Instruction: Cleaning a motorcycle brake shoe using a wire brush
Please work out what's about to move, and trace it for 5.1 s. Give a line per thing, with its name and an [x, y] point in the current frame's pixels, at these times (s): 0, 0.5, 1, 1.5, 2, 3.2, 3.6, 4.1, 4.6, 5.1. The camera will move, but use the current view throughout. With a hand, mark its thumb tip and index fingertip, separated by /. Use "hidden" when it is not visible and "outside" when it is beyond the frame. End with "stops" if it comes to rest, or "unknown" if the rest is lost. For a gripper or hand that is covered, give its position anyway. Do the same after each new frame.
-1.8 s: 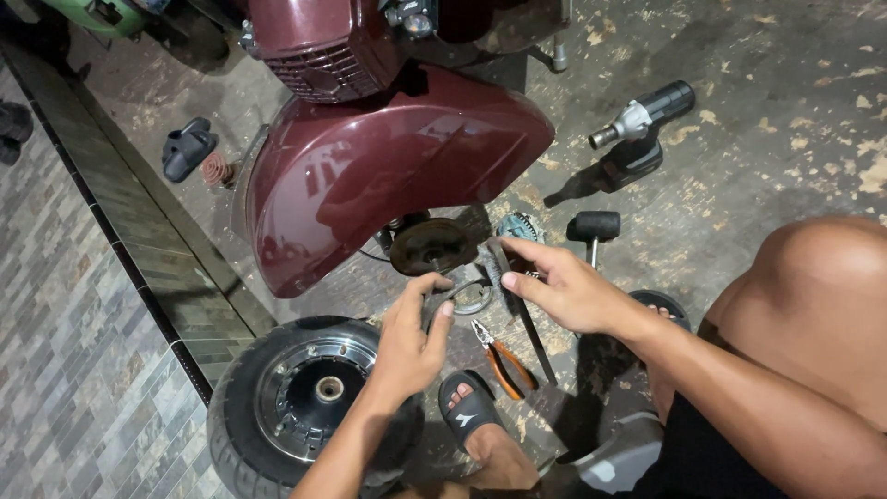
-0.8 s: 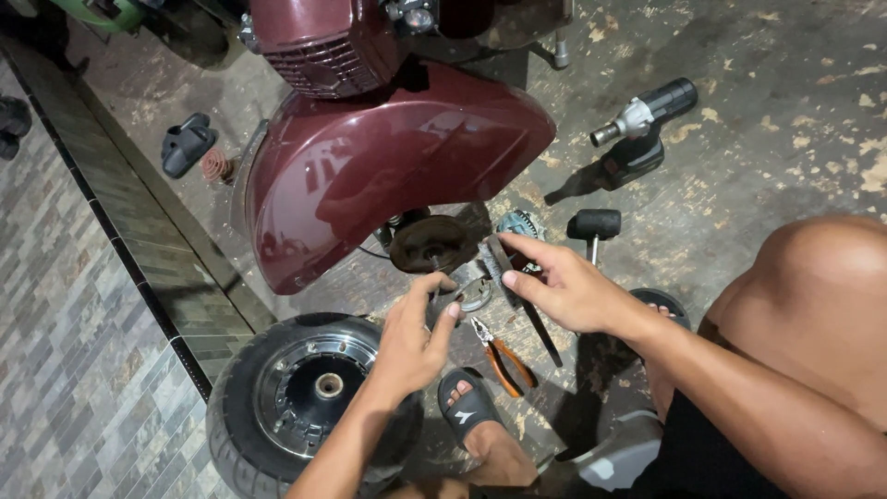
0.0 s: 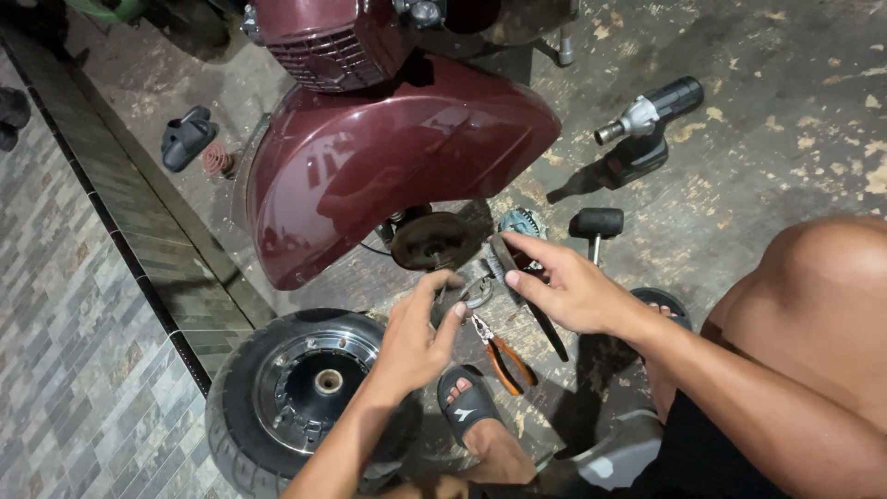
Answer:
wire brush with dark handle: [525, 292] [526, 294] [526, 295] [526, 293] [504, 266] [505, 257] [501, 270] [504, 264] [518, 243] [525, 233]
left hand: [459, 312]/[458, 283] [462, 312]/[460, 293] [463, 309]/[473, 277] [452, 306]/[460, 270] [432, 275]/[465, 300] [440, 281]/[458, 303] [447, 293]/[468, 316] [451, 281]/[466, 294] [448, 281]/[461, 295] [436, 283]/[445, 304]
right hand: [513, 283]/[501, 238] [513, 285]/[504, 239] [515, 283]/[508, 239] [513, 279]/[506, 232] [506, 283]/[491, 244] [515, 264]/[482, 244] [495, 300]/[457, 277] [497, 287]/[466, 262] [507, 263]/[481, 241] [521, 255]/[510, 214]

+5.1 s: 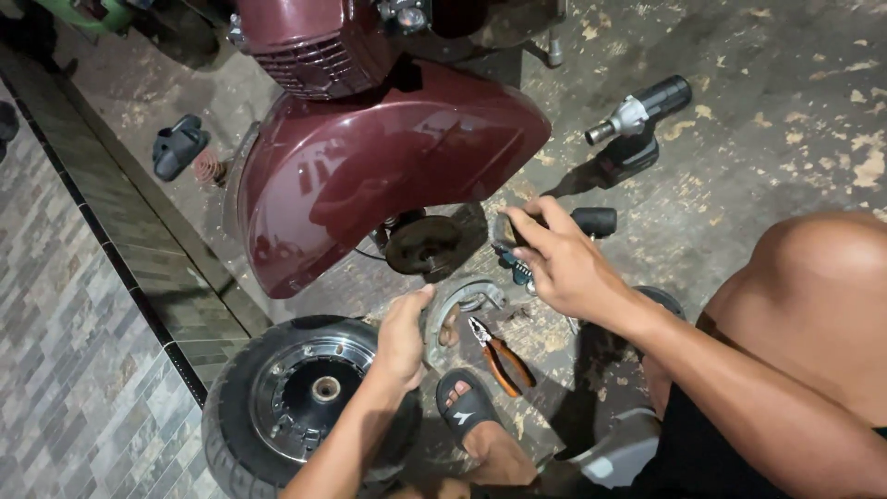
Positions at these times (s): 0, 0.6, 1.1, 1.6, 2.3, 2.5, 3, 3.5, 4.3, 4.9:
curved gray metal brake shoe: [441, 306] [452, 286] [451, 289] [449, 284] [451, 286] [447, 299] [469, 293] [463, 281] [451, 267] [449, 268]
wire brush with dark handle: [518, 231] [519, 242] [516, 249] [512, 258] [509, 259] [488, 283] [497, 257] [500, 257] [480, 288] [477, 293]
left hand: [431, 283]/[441, 304] [458, 305]/[457, 265] [434, 288]/[449, 323] [435, 289]/[454, 290] [446, 314]/[449, 272] [453, 313]/[443, 288] [461, 324]/[442, 297] [467, 320]/[444, 292] [460, 320]/[444, 270] [465, 322]/[444, 269]
right hand: [515, 253]/[503, 213] [515, 259]/[504, 216] [509, 268]/[499, 226] [503, 276]/[493, 235] [501, 274]/[489, 231] [498, 287]/[473, 264] [511, 269]/[480, 251] [501, 273]/[492, 242] [476, 304]/[470, 274] [472, 307]/[465, 284]

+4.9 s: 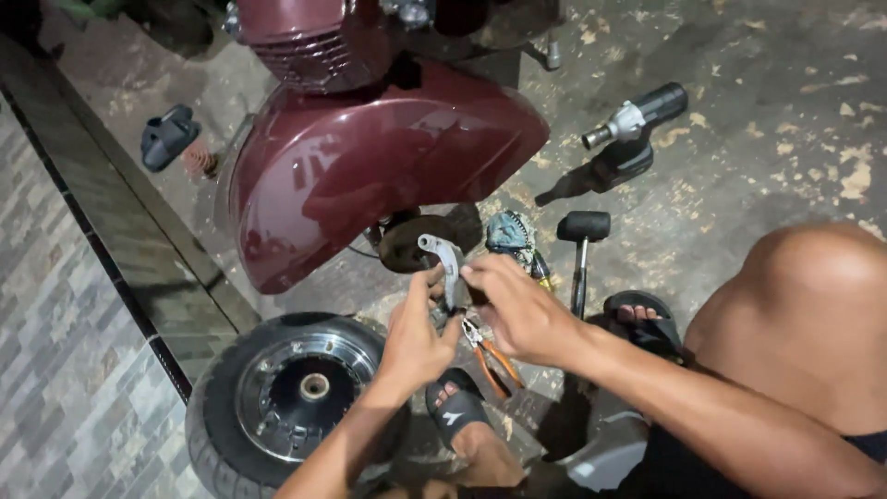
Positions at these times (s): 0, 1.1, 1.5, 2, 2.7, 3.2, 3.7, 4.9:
curved gray metal brake shoe: [449, 268] [450, 270] [451, 278] [455, 289] [457, 295] [458, 302] [452, 295] [427, 281]
wire brush with dark handle: [478, 292] [498, 261] [506, 265] [499, 276] [493, 282] [497, 281] [507, 256] [506, 258]
left hand: [463, 322]/[444, 269] [450, 298]/[454, 274] [442, 297]/[458, 277] [446, 296]/[464, 261] [453, 307]/[464, 275] [452, 316]/[480, 277] [444, 288]/[456, 268] [411, 261]/[432, 276]
right hand: [472, 307]/[465, 283] [499, 282]/[491, 245] [499, 281]/[492, 241] [488, 289]/[484, 249] [492, 298]/[484, 270] [493, 296]/[483, 267] [498, 273]/[494, 230] [502, 274]/[502, 232]

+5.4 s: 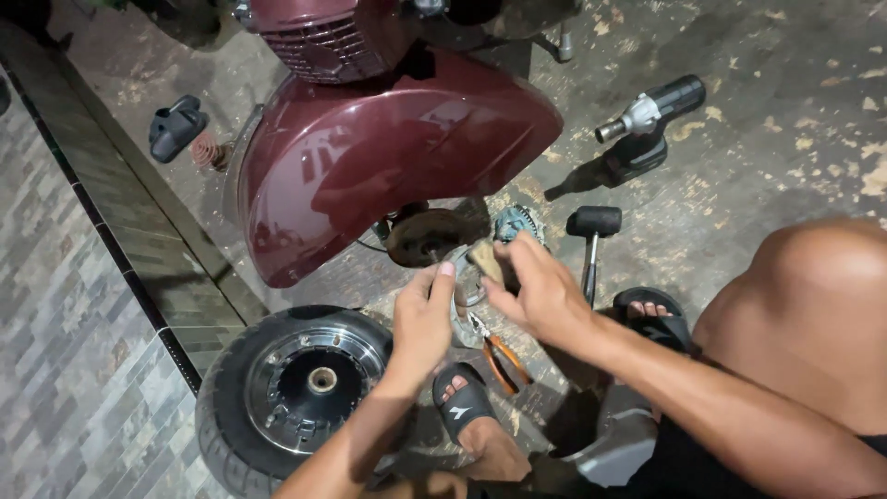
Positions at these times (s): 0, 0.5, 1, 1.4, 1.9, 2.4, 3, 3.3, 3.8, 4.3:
curved gray metal brake shoe: [455, 281] [458, 281] [437, 267] [435, 265] [454, 254] [458, 253] [455, 251] [454, 254] [418, 270] [448, 282]
wire brush with dark handle: [495, 268] [499, 271] [522, 249] [513, 271] [481, 298] [480, 299] [479, 301] [483, 305] [511, 268] [514, 292]
left hand: [448, 268]/[464, 296] [449, 276]/[460, 309] [423, 257]/[443, 260] [419, 254]/[436, 244] [435, 245]/[450, 253] [438, 253]/[452, 266] [433, 254]/[450, 265] [428, 258]/[444, 269] [387, 254]/[412, 261] [452, 274]/[452, 263]
right hand: [483, 285]/[495, 252] [488, 290]/[502, 258] [513, 264]/[522, 228] [511, 288]/[505, 248] [481, 317]/[482, 286] [476, 322]/[482, 290] [474, 324]/[483, 291] [476, 322]/[481, 297] [505, 288]/[503, 249] [506, 300]/[498, 263]

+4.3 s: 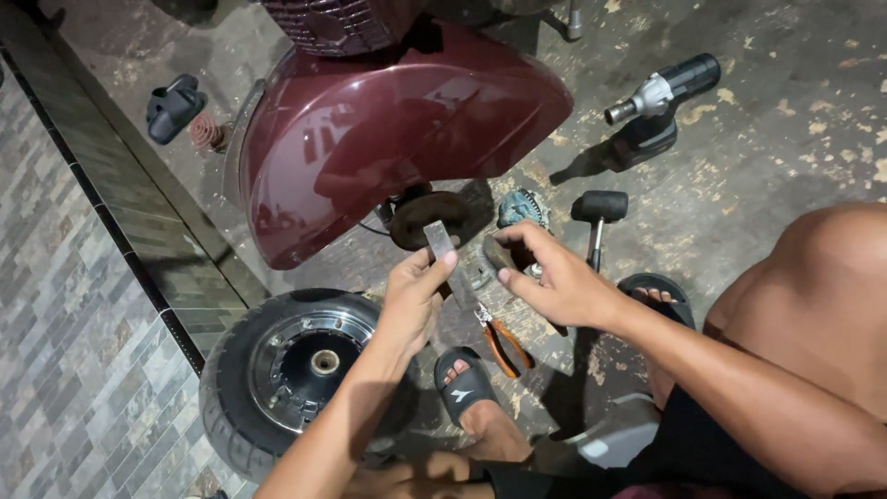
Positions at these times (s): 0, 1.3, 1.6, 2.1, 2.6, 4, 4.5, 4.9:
curved gray metal brake shoe: [449, 263] [452, 248] [451, 251] [453, 250] [461, 250] [425, 241] [452, 229] [428, 236]
wire brush with dark handle: [516, 273] [499, 270] [495, 276] [501, 266] [501, 265] [522, 221] [496, 235] [483, 246]
left hand: [453, 254]/[453, 243] [458, 270]/[458, 263] [457, 271]/[456, 270] [462, 269]/[458, 267] [462, 278]/[460, 274] [420, 259]/[425, 244] [440, 244]/[459, 243] [412, 245]/[431, 239]
right hand: [508, 281]/[500, 244] [511, 269]/[481, 248] [512, 272]/[475, 252] [514, 266]/[487, 235] [521, 262]/[486, 236] [528, 230]/[497, 183] [503, 256]/[474, 215] [498, 265]/[453, 223]

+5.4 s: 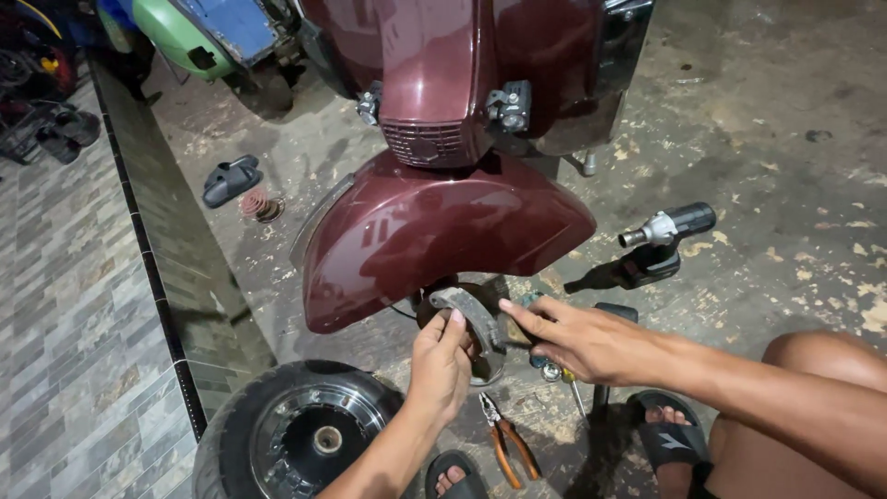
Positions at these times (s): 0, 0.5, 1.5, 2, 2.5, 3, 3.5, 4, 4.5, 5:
curved gray metal brake shoe: [473, 309] [473, 306] [482, 321] [474, 317] [472, 313] [480, 320] [476, 313] [479, 318] [480, 316] [487, 320]
wire brush with dark handle: [525, 327] [531, 319] [508, 346] [512, 342] [521, 336] [523, 331] [528, 329] [521, 341] [528, 327] [523, 333]
left hand: [456, 315]/[472, 312] [464, 317]/[468, 306] [498, 346]/[508, 334] [491, 338]/[498, 313] [476, 331]/[482, 312] [492, 335]/[499, 315] [477, 328]/[483, 305] [486, 335]/[491, 315] [483, 328]/[495, 318] [493, 335]/[505, 328]
right hand: [543, 354]/[506, 304] [547, 349]/[513, 293] [551, 349]/[492, 325] [542, 351]/[494, 318] [544, 353]/[501, 310] [544, 351]/[505, 302] [552, 350]/[510, 304] [546, 360]/[505, 316] [572, 352]/[513, 296] [568, 352]/[510, 303]

